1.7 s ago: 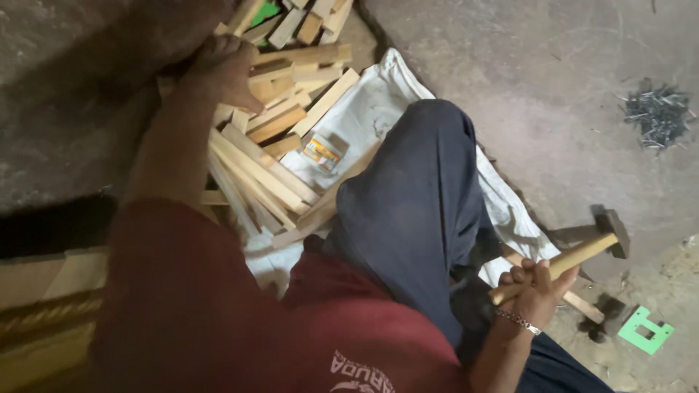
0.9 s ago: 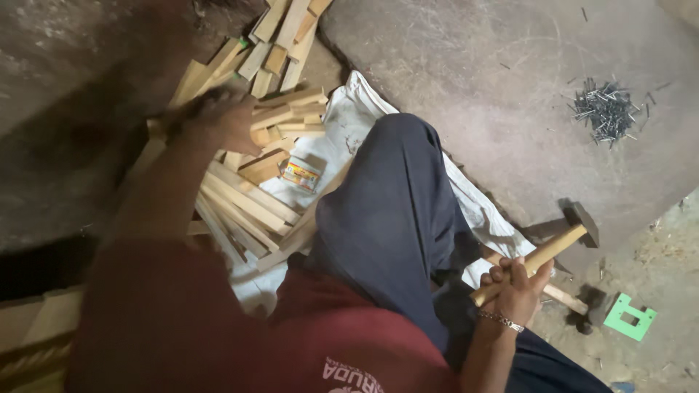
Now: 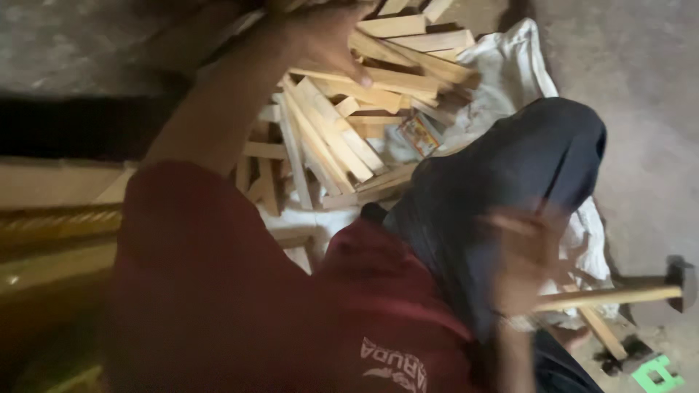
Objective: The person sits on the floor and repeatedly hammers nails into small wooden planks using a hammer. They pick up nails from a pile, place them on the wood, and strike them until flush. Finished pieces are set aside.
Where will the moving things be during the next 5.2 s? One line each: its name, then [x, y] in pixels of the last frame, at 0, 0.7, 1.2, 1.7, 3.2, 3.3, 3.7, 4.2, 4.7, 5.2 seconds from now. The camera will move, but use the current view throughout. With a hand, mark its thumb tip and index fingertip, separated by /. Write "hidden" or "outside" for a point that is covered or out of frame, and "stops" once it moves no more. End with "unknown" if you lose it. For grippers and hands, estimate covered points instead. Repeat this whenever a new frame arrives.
large bundle of wooden slats: [360, 98] [372, 111] [373, 97] [381, 111] outside outside outside [653, 36] stops
bundle of wooden slats: hidden hidden hidden hidden hidden hidden hidden [317, 151] [322, 140] [342, 134]
left hand: [372, 89]/[376, 0] [384, 96]/[365, 36] [359, 104]/[351, 49] [348, 124]/[356, 80] outside outside outside [271, 92]/[266, 72] [293, 134]/[280, 104] [312, 134]/[289, 93]
right hand: [513, 242]/[513, 224] [367, 169]/[351, 167] [363, 142]/[374, 131] [358, 142]/[362, 130] outside outside outside [507, 107]/[539, 77] [378, 194]/[364, 164] [374, 166]/[363, 146]

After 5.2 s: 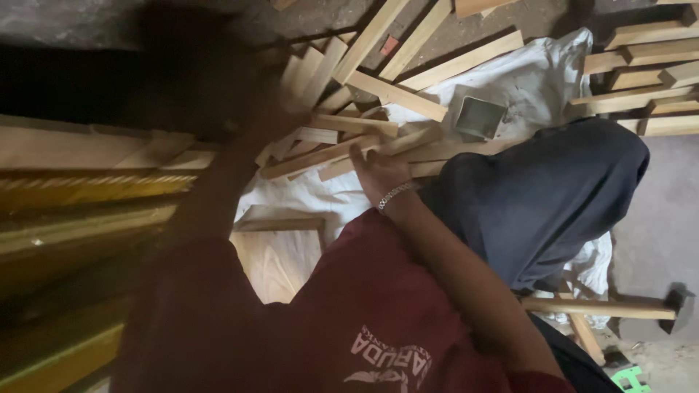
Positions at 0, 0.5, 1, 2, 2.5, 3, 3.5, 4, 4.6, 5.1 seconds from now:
bundle of wooden slats: [339, 126] [338, 123] [352, 134] [371, 137] [386, 141] [652, 23] [688, 22] [698, 35] [691, 41] [691, 41]
handful of pale wooden slats: hidden hidden hidden hidden hidden hidden hidden [432, 85] [418, 64] [407, 49]
pair of long wooden slats: hidden hidden [482, 129] [482, 129] [482, 129] [482, 129] [482, 129] [482, 129] [482, 129] [444, 125]
left hand: [307, 120]/[288, 71] [316, 117]/[299, 75] [319, 149]/[308, 121] [330, 158]/[326, 124] [353, 151]/[354, 122] [679, 10]/outside outside [549, 81]/[558, 53] [649, 21]/outside [430, 82]/[428, 62]
right hand: [368, 166]/[360, 142] [383, 157]/[378, 118] [386, 154]/[387, 150] [357, 159]/[353, 154] [381, 158]/[374, 155] outside outside outside [697, 147]/outside [453, 138]/[452, 121]

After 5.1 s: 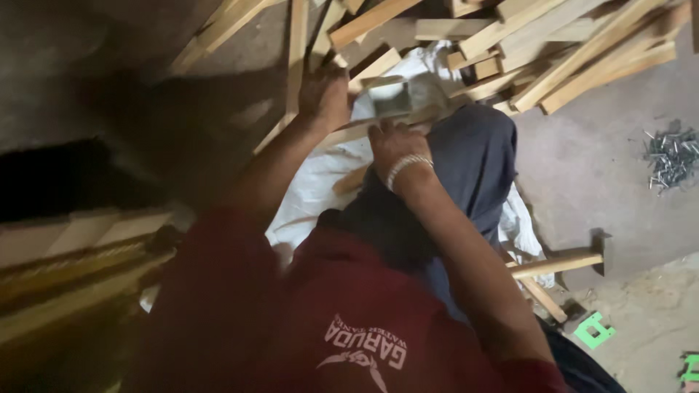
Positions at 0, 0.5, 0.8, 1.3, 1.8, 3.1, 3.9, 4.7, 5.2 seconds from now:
handful of pale wooden slats: [317, 71] [319, 78] [318, 92] [319, 108] outside outside stops
pair of long wooden slats: [371, 136] [375, 176] [383, 161] [400, 175] [666, 47] [643, 42] stops
small bunch of wooden slats: [224, 24] [224, 24] [224, 24] [224, 24] hidden [267, 36] [288, 85] outside outside
left hand: [351, 97]/[345, 78] [310, 94]/[299, 76] [325, 117]/[301, 80] [319, 141]/[312, 110] [629, 36]/outside [286, 57]/[266, 25] [286, 97]/[281, 66] outside unknown
right hand: [379, 149]/[376, 133] [360, 182]/[358, 161] [346, 191]/[348, 184] [391, 185]/[401, 163] [647, 36]/[669, 26] [493, 139]/[517, 125] [495, 140]/[514, 130] [498, 141]/[516, 132] [492, 143]/[509, 135]

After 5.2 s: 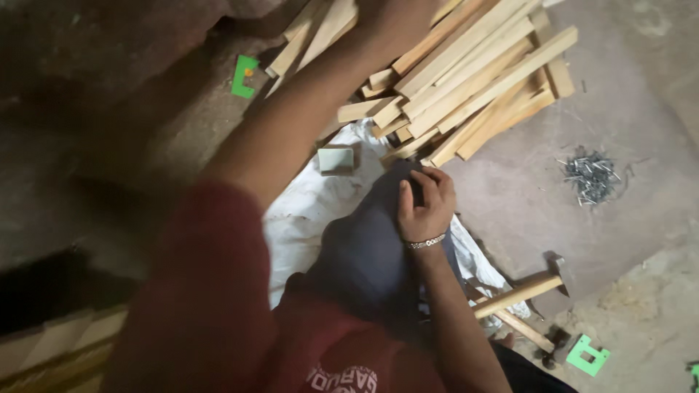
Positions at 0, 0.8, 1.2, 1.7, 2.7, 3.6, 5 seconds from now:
square-headed hammer with light wooden handle: [522, 294] [522, 294] [522, 294] [522, 294] [522, 294] [532, 310] [566, 324]
small bunch of wooden slats: [396, 39] [383, 53] [383, 53] [383, 53] hidden hidden hidden
orange and pale wooden slat pair: hidden [297, 117] [297, 119] [266, 173] [418, 32] hidden hidden
right hand: [405, 183]/[416, 173] [403, 183]/[412, 174] [403, 185]/[413, 175] [404, 184]/[415, 175] [401, 186]/[412, 177] [478, 289]/[487, 292] [493, 294]/[498, 297]

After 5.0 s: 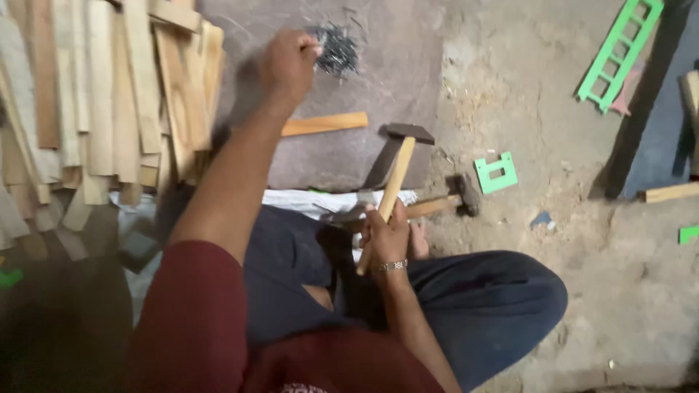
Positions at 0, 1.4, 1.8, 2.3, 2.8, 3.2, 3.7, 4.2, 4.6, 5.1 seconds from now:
square-headed hammer with light wooden handle: [393, 191] [393, 255] [390, 229] [407, 185] [397, 184] [399, 157] [406, 135] [432, 140] [407, 157] [427, 180]
orange-brown wooden plank: [306, 126] [306, 126] [306, 126] [299, 126] [298, 133] [298, 134] [295, 136] [301, 134] [296, 132] [351, 106]
small steel nail: [321, 46] [320, 161] [336, 129] [357, 112] [355, 119] [357, 122] [355, 122] [357, 124] hidden hidden
left hand: [314, 53]/[313, 52] [325, 132]/[320, 150] [333, 131]/[339, 130] [354, 111]/[359, 104] [353, 119]/[360, 109] [356, 123]/[361, 107] [353, 127]/[342, 92] [350, 129]/[340, 90] [349, 126]/[346, 91] [345, 74]/[334, 79]
right hand: [369, 211]/[377, 206] [403, 238]/[401, 220] [380, 229]/[380, 224] [381, 220]/[383, 210] [385, 223]/[400, 195] [390, 215]/[413, 184] [398, 199]/[418, 171] [411, 208]/[436, 186] [396, 212]/[417, 186] [405, 211]/[431, 186]

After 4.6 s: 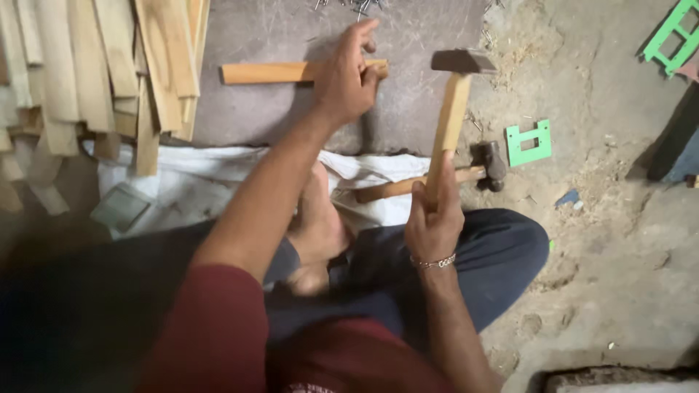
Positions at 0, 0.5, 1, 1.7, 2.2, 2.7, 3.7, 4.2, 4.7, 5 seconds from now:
square-headed hammer with light wooden handle: [449, 126] [461, 145] [455, 146] [419, 138] [427, 155] [431, 151] [418, 112] [414, 122] [430, 159] [431, 163]
orange-brown wooden plank: [304, 72] [379, 43] [328, 83] [304, 84] [298, 86] [301, 85] [297, 76] [295, 79] [311, 67] [551, 51]
small steel nail: hidden hidden hidden [345, 18] [365, 78] [373, 69] [369, 69] [368, 71] hidden hidden
left hand: [372, 69]/[372, 19] outside [308, 67]/[302, 62] [346, 24]/[341, 25] [363, 79]/[370, 71] [372, 66]/[374, 60] [372, 70]/[366, 14] [359, 72]/[352, 21] [318, 78]/[316, 61] [542, 57]/[532, 35]
right hand: [419, 186]/[451, 158] [429, 184]/[465, 156] [421, 182]/[458, 153] [398, 184]/[424, 152] [403, 187]/[435, 152] [407, 184]/[439, 149] [401, 173]/[425, 141] [396, 179]/[418, 144] [415, 178]/[440, 147] [412, 187]/[438, 158]

